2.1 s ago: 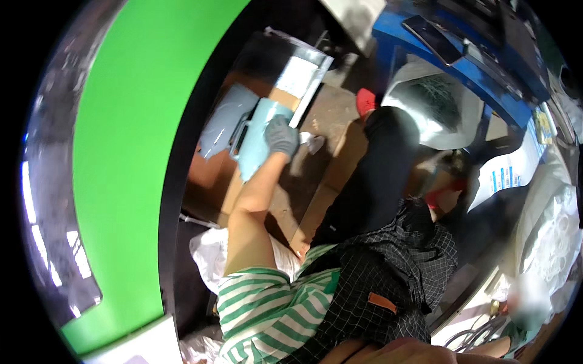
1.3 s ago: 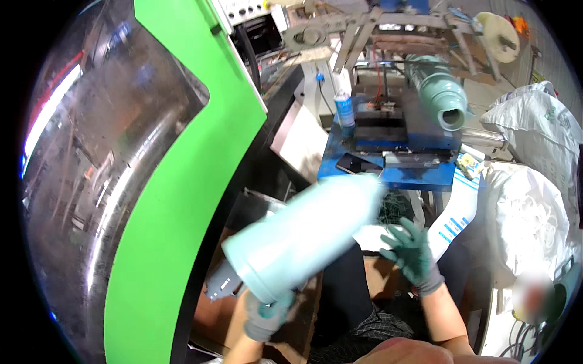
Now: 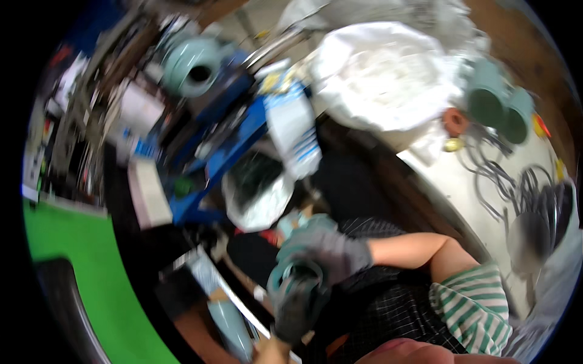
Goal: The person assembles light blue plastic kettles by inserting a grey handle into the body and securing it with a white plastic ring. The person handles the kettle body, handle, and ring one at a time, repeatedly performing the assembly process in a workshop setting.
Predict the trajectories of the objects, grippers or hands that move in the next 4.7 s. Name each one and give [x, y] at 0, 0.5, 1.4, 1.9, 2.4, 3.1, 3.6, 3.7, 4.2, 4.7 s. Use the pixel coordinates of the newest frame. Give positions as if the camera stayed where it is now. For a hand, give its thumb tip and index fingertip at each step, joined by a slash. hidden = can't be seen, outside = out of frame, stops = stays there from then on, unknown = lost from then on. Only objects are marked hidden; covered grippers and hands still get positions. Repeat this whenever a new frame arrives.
light blue kettle body: [305, 255] [257, 215] [310, 247] [314, 236] [310, 242] [295, 233] [298, 233] [297, 233] [303, 245] [303, 245]
white plastic ring: hidden hidden hidden [293, 227] [297, 242] hidden hidden hidden hidden hidden
left hand: [327, 293]/[318, 277] [283, 242]/[237, 224] [335, 268]/[302, 237] [312, 259]/[306, 245] [312, 268]/[301, 260] [285, 263]/[279, 239] [282, 256]/[278, 246] [281, 256]/[276, 246] [297, 149]/[291, 136] [297, 156]/[294, 146]
right hand: [310, 290]/[288, 263] [267, 244]/[240, 217] [373, 62]/[371, 55] [320, 239]/[309, 236] [327, 263]/[312, 255] [313, 261]/[301, 254] [308, 268]/[298, 259] [309, 267]/[297, 256] [308, 146]/[305, 142] [321, 142]/[318, 131]

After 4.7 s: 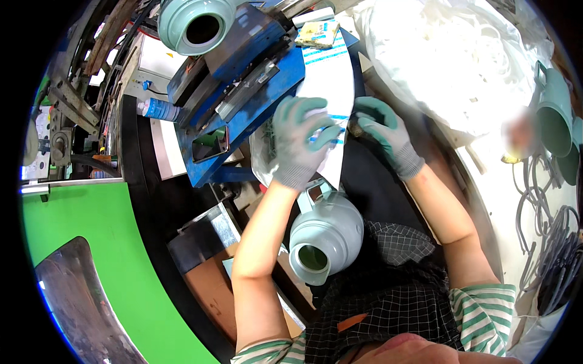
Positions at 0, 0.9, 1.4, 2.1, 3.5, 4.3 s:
light blue kettle body: [326, 235] [336, 230] [334, 233] [428, 32] [166, 37] [166, 37]
light blue kettle body: [196, 24] hidden hidden [171, 47] [382, 307] [354, 310]
grey curved handle: hidden hidden hidden hidden [549, 152] [237, 176]
strip of blue and white labels: [328, 96] [340, 94] stops
small blue and white sticker: hidden [293, 228] [310, 210] hidden hidden hidden
left hand: [332, 133]/[329, 122] [287, 240]/[287, 235] [289, 236]/[266, 232] [287, 91]/[250, 62] [320, 262]/[301, 249] [231, 244]/[240, 227]
right hand: [364, 118]/[361, 102] [408, 282]/[422, 218] [414, 281]/[422, 217] [528, 143]/[514, 88] [535, 167]/[535, 168] [351, 348]/[317, 330]

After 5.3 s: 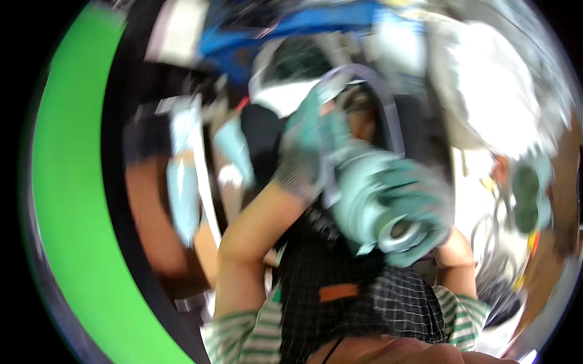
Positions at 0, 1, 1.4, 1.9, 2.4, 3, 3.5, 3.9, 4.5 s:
light blue kettle body: [378, 200] [339, 197] [338, 196] [339, 200] [505, 151] [533, 208] [515, 245] stops
light blue kettle body: [234, 150] [234, 150] [234, 150] [234, 150] [234, 150] [234, 150] [242, 159] [236, 162] [196, 156]
grey curved handle: [360, 71] [316, 106] [335, 89] [324, 145] hidden hidden hidden hidden hidden
left hand: [321, 107]/[332, 110] [262, 157]/[269, 134] [318, 189]/[329, 161] [324, 178]/[337, 153] [232, 77]/[231, 61] [221, 167]/[209, 161] [238, 156]/[224, 139] [232, 158]/[215, 142] [197, 190]/[182, 181]
right hand: [388, 254]/[388, 211] [377, 136]/[366, 98] [374, 130]/[355, 101] [365, 193]/[378, 130] [490, 186]/[487, 175] [501, 161]/[506, 154] [379, 185]/[385, 165] [367, 179]/[371, 164] [337, 157]/[334, 142]

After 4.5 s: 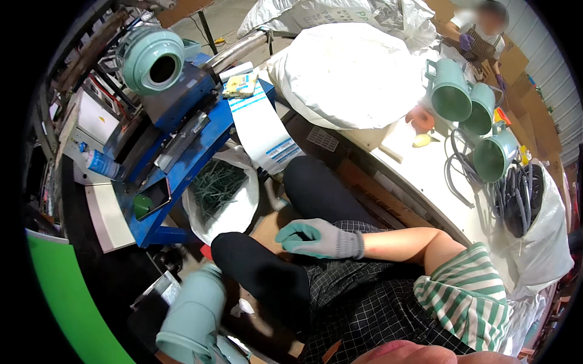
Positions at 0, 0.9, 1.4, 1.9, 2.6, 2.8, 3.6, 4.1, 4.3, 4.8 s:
light blue kettle body: [193, 314] [290, 256] [272, 271] [231, 240] [295, 258] [297, 259] [282, 250] [274, 251] [281, 244] [274, 239]
left hand: [215, 335]/[199, 335] [303, 295]/[285, 288] [309, 296]/[293, 291] [276, 261]/[228, 249] [326, 285]/[273, 251] [318, 274]/[279, 255] [295, 281]/[282, 275] [285, 279]/[272, 278] [286, 278]/[249, 265] [259, 264]/[250, 255]
right hand: [290, 251]/[281, 239] [288, 302]/[265, 270] [291, 296]/[262, 270] [256, 264]/[223, 238] [349, 85]/[346, 79] [336, 73]/[335, 68] [299, 283]/[273, 269] [295, 282]/[279, 268] [293, 287]/[265, 274] [292, 278]/[277, 269]

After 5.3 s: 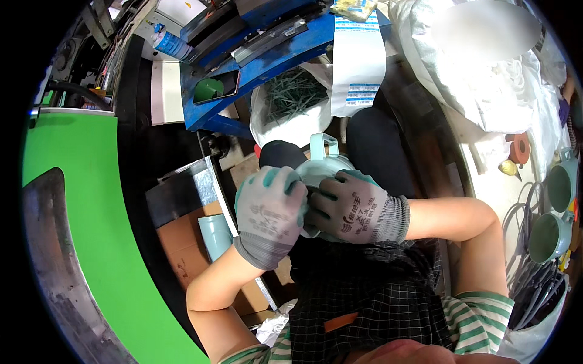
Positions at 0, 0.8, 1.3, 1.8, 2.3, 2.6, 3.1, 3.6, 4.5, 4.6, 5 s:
light blue kettle body: outside outside outside outside outside outside [263, 12] [332, 225] [365, 231] [370, 232] [349, 244]
light blue kettle body: [321, 180] [323, 195] [348, 205] [346, 193] [342, 197] [375, 182] [478, 10] outside [162, 21] stops
grey curved handle: hidden hidden hidden hidden hidden hidden hidden hidden [538, 193] [548, 168] [294, 185]
small blue and white sticker: hidden hidden [315, 163] [293, 182] [309, 181] hidden hidden hidden hidden hidden hidden
left hand: [293, 202]/[298, 189] [351, 86]/[352, 76] [310, 171]/[311, 170] [288, 195]/[286, 187] [288, 194]/[265, 180] [303, 129]/[285, 106] [317, 125]/[295, 105] [338, 249]/[328, 244] [329, 249]/[319, 245] [327, 251]/[316, 244] [255, 201]/[245, 188]
right hand: [323, 228]/[316, 213] [367, 92]/[364, 77] [428, 198]/[403, 194] [397, 274]/[422, 200] [391, 273]/[420, 206] [428, 267]/[459, 183] [528, 117]/[536, 76] outside [521, 208]/[524, 209] [524, 197]/[529, 198] [349, 230]/[377, 172]

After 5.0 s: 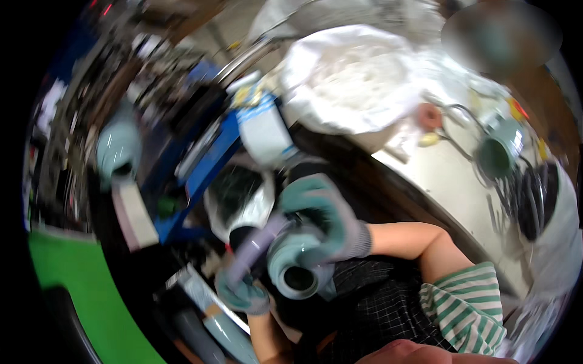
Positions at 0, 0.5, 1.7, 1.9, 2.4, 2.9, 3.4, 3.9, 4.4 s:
light blue kettle body: [299, 264] [306, 266] [311, 280] [311, 282] [293, 258] [481, 122] [496, 163] stops
light blue kettle body: [232, 337] [232, 337] [232, 337] [232, 337] [232, 337] [232, 337] [224, 337] [233, 346] [232, 272]
grey curved handle: [255, 248] [233, 209] [242, 223] [225, 247] hidden hidden hidden hidden hidden
left hand: [238, 275]/[227, 268] [235, 238]/[247, 238] [335, 313]/[309, 296] [331, 314]/[306, 298] [242, 289]/[207, 282] [233, 301]/[223, 301] [240, 333]/[231, 325] [245, 328]/[239, 326] [221, 310]/[217, 300]
right hand: [296, 257]/[290, 211] [348, 289]/[317, 240] [297, 225]/[274, 208] [289, 249]/[272, 226] [370, 197]/[356, 200] [442, 111]/[441, 102] [336, 185]/[325, 161] [328, 241]/[320, 230] [315, 221]/[304, 178]

